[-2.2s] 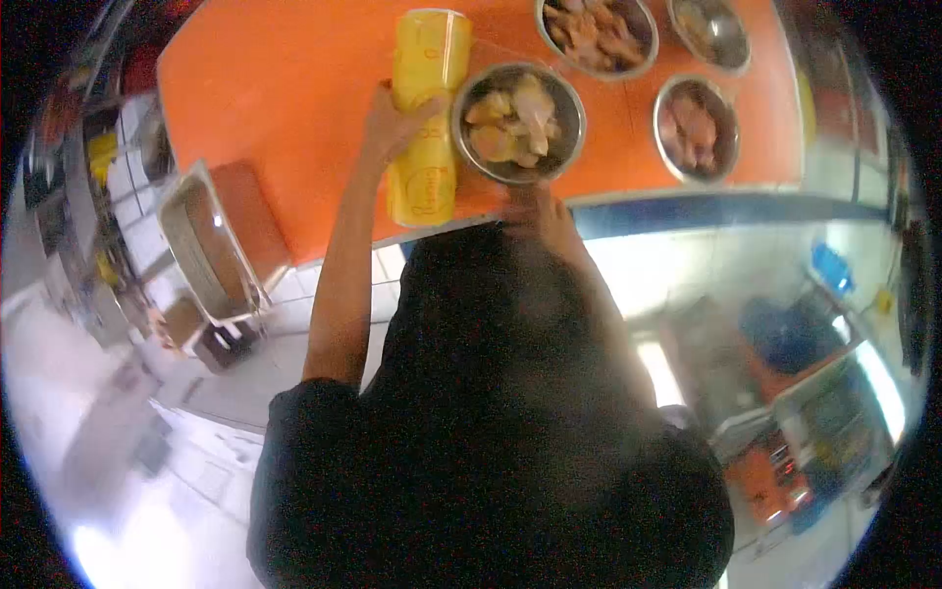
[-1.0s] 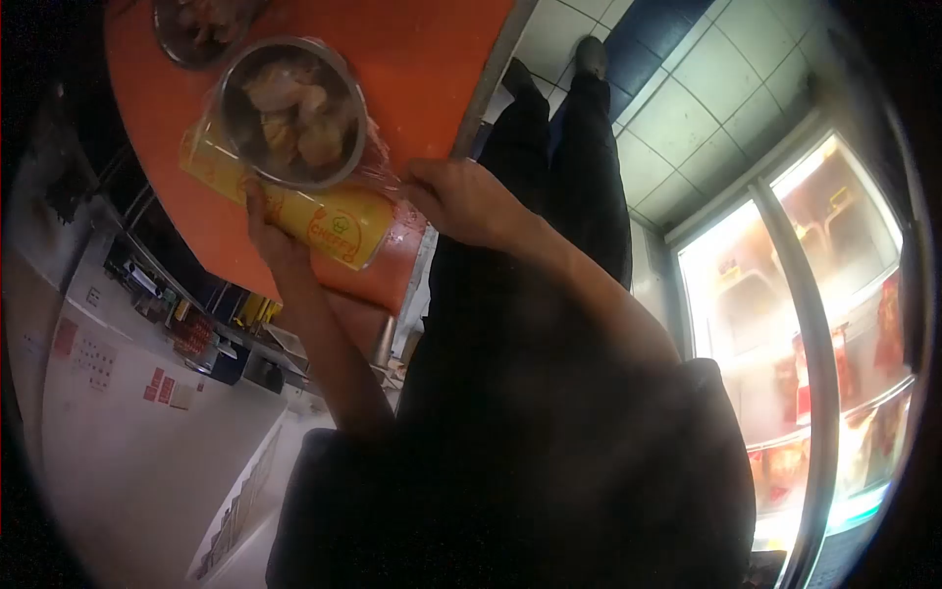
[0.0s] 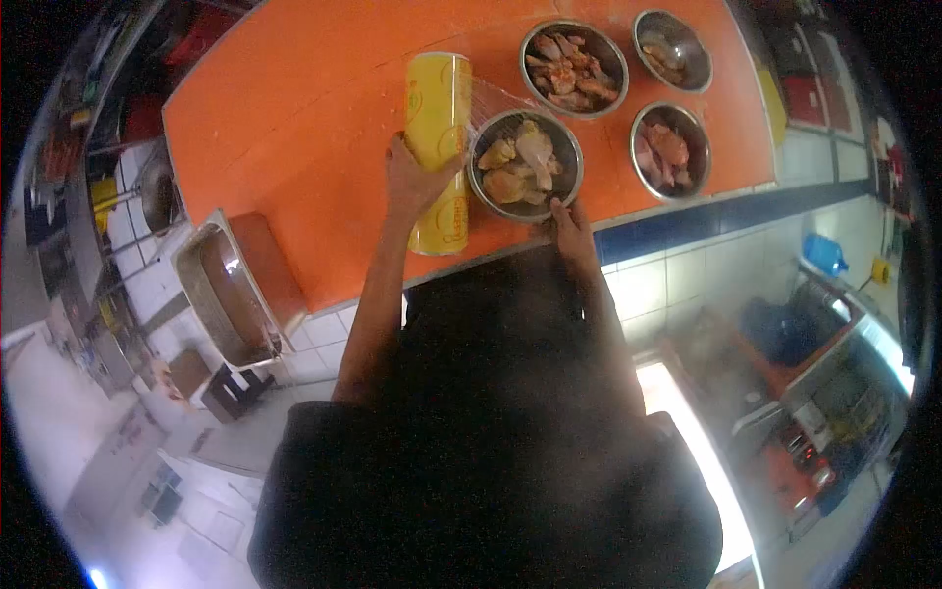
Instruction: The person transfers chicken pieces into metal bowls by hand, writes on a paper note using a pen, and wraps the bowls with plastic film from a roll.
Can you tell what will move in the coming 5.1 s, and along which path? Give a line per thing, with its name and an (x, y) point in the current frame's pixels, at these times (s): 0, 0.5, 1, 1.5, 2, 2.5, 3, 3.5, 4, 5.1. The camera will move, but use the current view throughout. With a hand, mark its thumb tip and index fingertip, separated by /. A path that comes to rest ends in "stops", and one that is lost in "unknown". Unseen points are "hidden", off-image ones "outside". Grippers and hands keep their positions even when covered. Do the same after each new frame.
yellow roll of plastic film: (437, 152) (439, 155) (440, 155) (438, 151) (443, 151) (439, 154) (441, 153) (383, 156) (300, 156) (236, 189)
metal bowl of pale yellow chicken pieces: (525, 165) (523, 164) (539, 171) (535, 169) (553, 151) (726, 69) (550, 191) stops
left hand: (458, 160)/(402, 132) (456, 162)/(432, 140) (457, 160)/(420, 143) (450, 178)/(402, 135) (442, 196)/(402, 143) (440, 203)/(399, 151) (455, 163)/(403, 119) (351, 145)/(372, 132) (223, 186)/(262, 113) (184, 253)/(189, 181)
right hand: (558, 198)/(552, 193) (563, 132)/(556, 149) (581, 145)/(586, 168) (579, 143)/(577, 172) (598, 128)/(591, 144) (753, 70)/(748, 55) (594, 177)/(585, 183) (585, 178)/(599, 167) (390, 288)/(398, 190) (419, 192)/(425, 153)

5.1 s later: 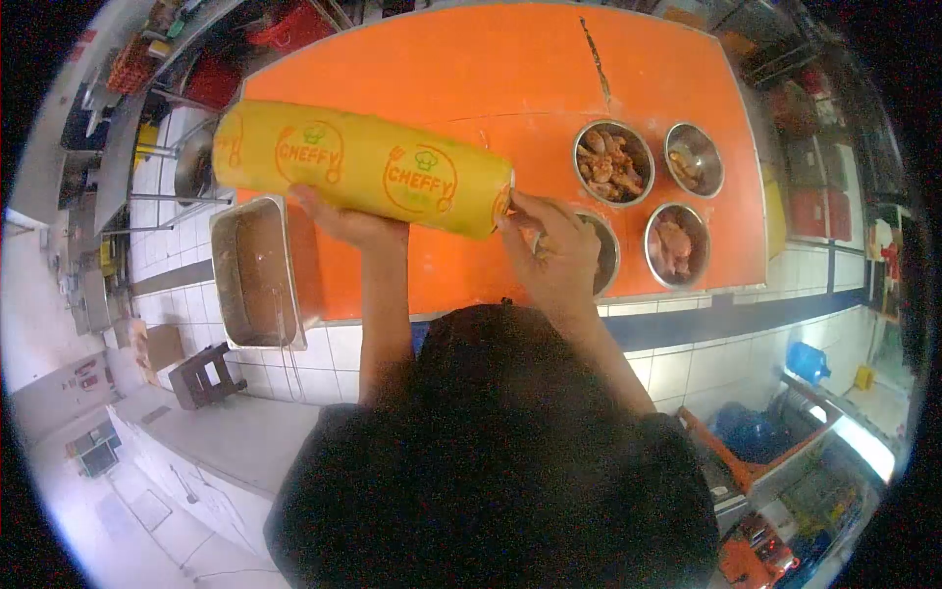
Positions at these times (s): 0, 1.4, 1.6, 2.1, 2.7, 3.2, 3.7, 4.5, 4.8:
yellow roll of plastic film: (365, 168) (349, 165) (352, 162) (363, 156) (361, 162) (359, 160) (360, 165) (365, 173) (398, 187)
left hand: (293, 198)/(307, 145) (280, 173)/(310, 131) (288, 163)/(320, 124) (326, 147)/(356, 123) (299, 157)/(335, 125) (314, 154)/(342, 127) (312, 155)/(337, 127) (318, 162)/(346, 136) (355, 164)/(382, 144)
right hand: (506, 223)/(518, 197) (510, 225)/(516, 211) (498, 226)/(499, 210) (477, 239)/(472, 226) (513, 243)/(510, 224) (523, 253)/(515, 237) (517, 248)/(517, 238) (497, 257)/(500, 246) (456, 289)/(461, 277)

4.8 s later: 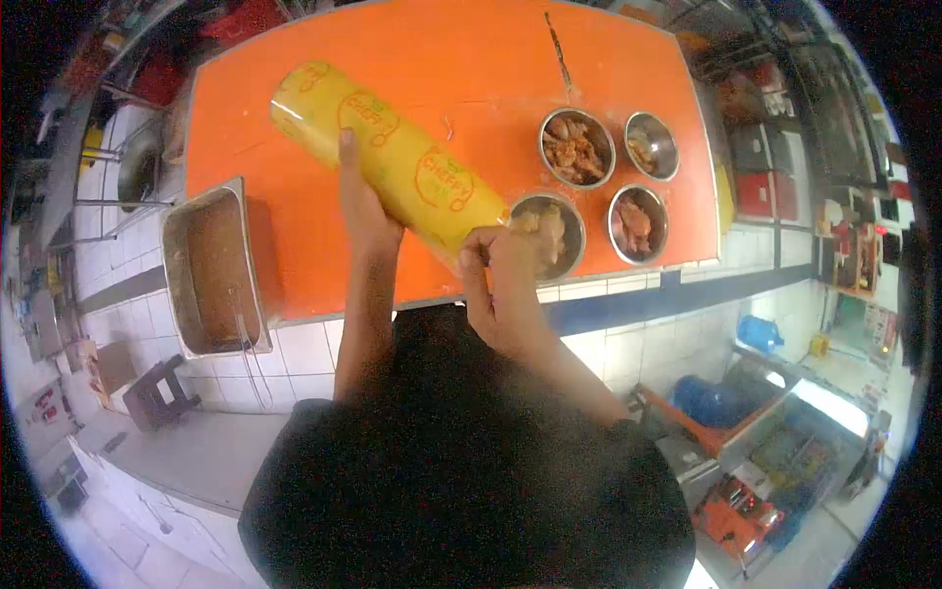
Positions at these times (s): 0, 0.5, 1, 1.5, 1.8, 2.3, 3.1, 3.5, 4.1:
yellow roll of plastic film: (393, 162) (461, 194) (637, 363) (688, 367) (699, 299) (687, 267) (674, 274) (679, 280) (676, 285)
left hand: (344, 138)/(367, 121) (390, 180)/(407, 143) (635, 363)/(635, 308) (677, 332)/(684, 322) (704, 282)/(693, 252) (681, 248)/(681, 229) (679, 268)/(652, 246) (682, 271)/(654, 250) (678, 275)/(649, 257)
right hand: (458, 266)/(464, 252) (499, 325)/(511, 321) (687, 477)/(690, 473) (708, 399)/(697, 404) (705, 343)/(709, 349) (741, 302)/(747, 301) (718, 281)/(717, 275) (699, 266)/(693, 263) (696, 255)/(685, 250)

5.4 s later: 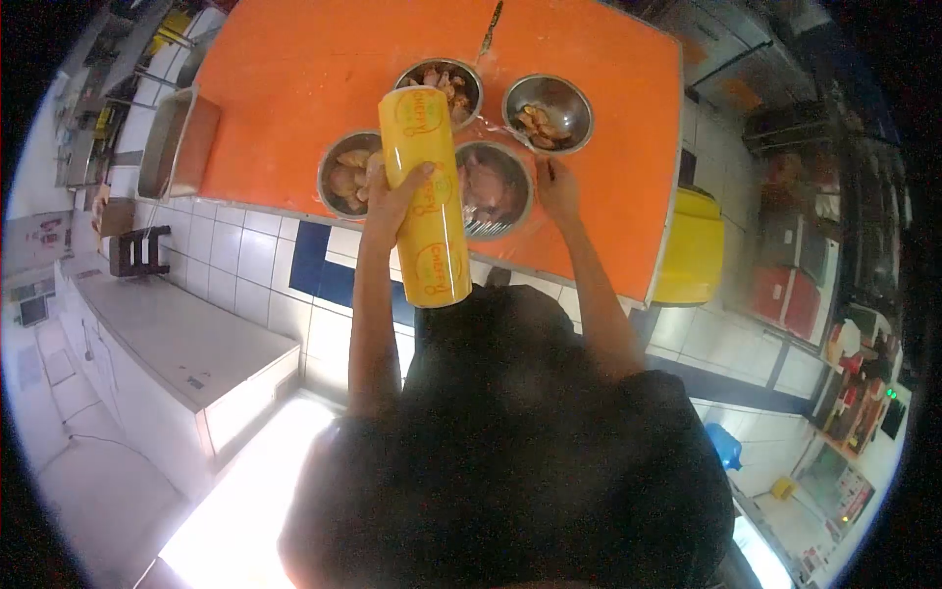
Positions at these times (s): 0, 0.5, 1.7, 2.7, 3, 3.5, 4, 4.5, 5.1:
yellow roll of plastic film: (425, 196) (424, 192) (478, 220) (484, 225) (485, 223) (489, 220) (459, 209) (384, 233) (301, 212)
metal bowl of pink chicken pieces: (487, 188) (487, 188) (571, 240) stops
left hand: (425, 166)/(413, 157) (432, 161)/(424, 157) (508, 212)/(473, 188) (515, 187)/(463, 177) (518, 174)/(471, 164) (515, 175)/(466, 165) (464, 158)/(428, 144) (345, 211)/(317, 201) (262, 197)/(230, 194)
right hand: (537, 160)/(541, 166) (539, 169)/(533, 184) (620, 238)/(618, 245) (531, 150)/(537, 156) (527, 152)/(533, 153) (533, 181)/(541, 181) (549, 176)/(556, 175) (554, 177)/(566, 182) (571, 179)/(581, 182)

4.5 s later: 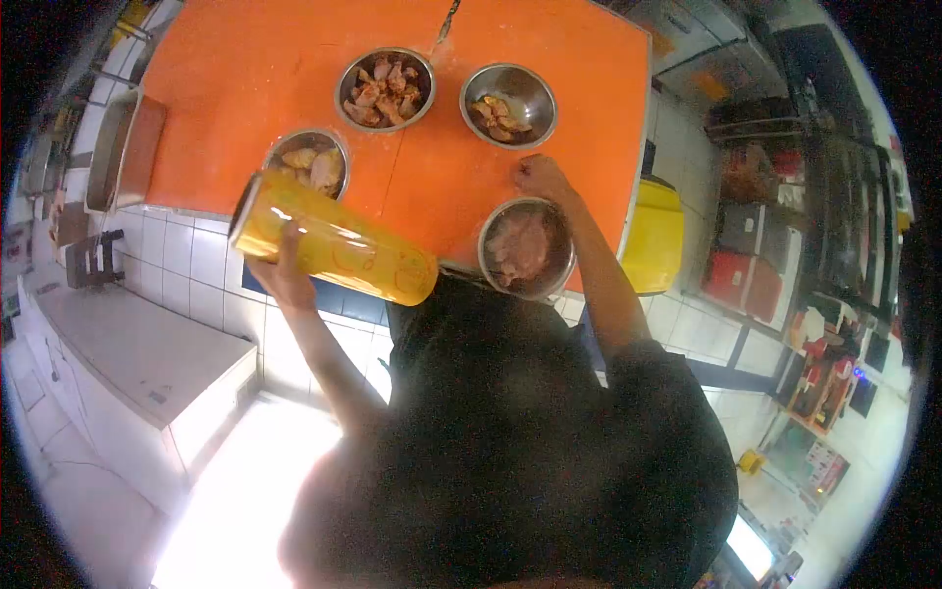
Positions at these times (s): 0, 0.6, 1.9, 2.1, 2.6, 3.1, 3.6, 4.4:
yellow roll of plastic film: (333, 241) (245, 227) (431, 129) stops
metal bowl of pink chicken pieces: (525, 246) (525, 246) (525, 246) (525, 246) (525, 246) (525, 246) (528, 248) (417, 268)
left hand: (291, 224)/(261, 213) (200, 218)/(169, 215) (466, 217)/(467, 229) (465, 214)/(471, 233) (463, 224)/(470, 232) (435, 235)/(438, 237) (475, 239)/(473, 227) (360, 252)/(377, 244)
right hand: (512, 173)/(524, 177) (530, 176)/(540, 179) (578, 271)/(562, 269) (576, 268)/(561, 266) (561, 265)/(552, 270) (552, 299)/(548, 304) (529, 293)/(533, 287) (467, 239)/(459, 226)

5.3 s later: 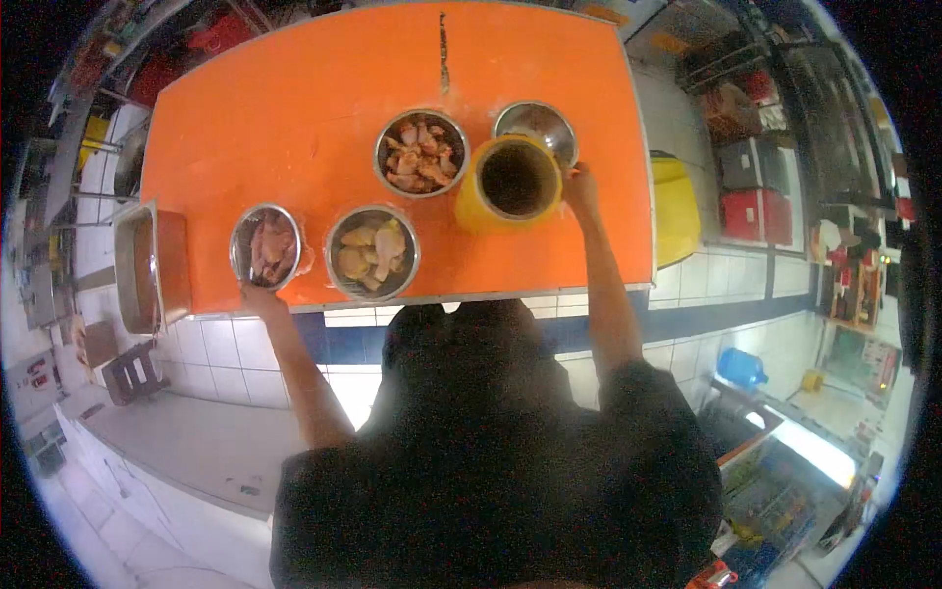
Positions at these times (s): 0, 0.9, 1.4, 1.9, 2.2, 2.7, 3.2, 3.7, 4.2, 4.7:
yellow roll of plastic film: (508, 187) (508, 187) (501, 322) (471, 433) (468, 460) (478, 468) (486, 456) (478, 443) (486, 451) (482, 432)
metal bowl with a few small chicken pieces: (536, 135) (569, 232) stops
left hand: (242, 275)/(248, 264) (535, 225)/(495, 182) (433, 293)/(427, 258) (448, 411)/(435, 381) (471, 443)/(430, 421) (487, 454)/(448, 432) (492, 442)/(456, 418) (479, 434)/(444, 401) (454, 419)/(479, 394) (459, 419)/(476, 396)
right hand: (565, 166)/(570, 168) (542, 214)/(534, 197) (532, 322)/(529, 315) (494, 418)/(501, 411) (490, 412)/(490, 410) (500, 430)/(496, 437) (510, 473)/(504, 463) (497, 465)/(499, 455) (489, 475)/(495, 461) (530, 452)/(536, 446)

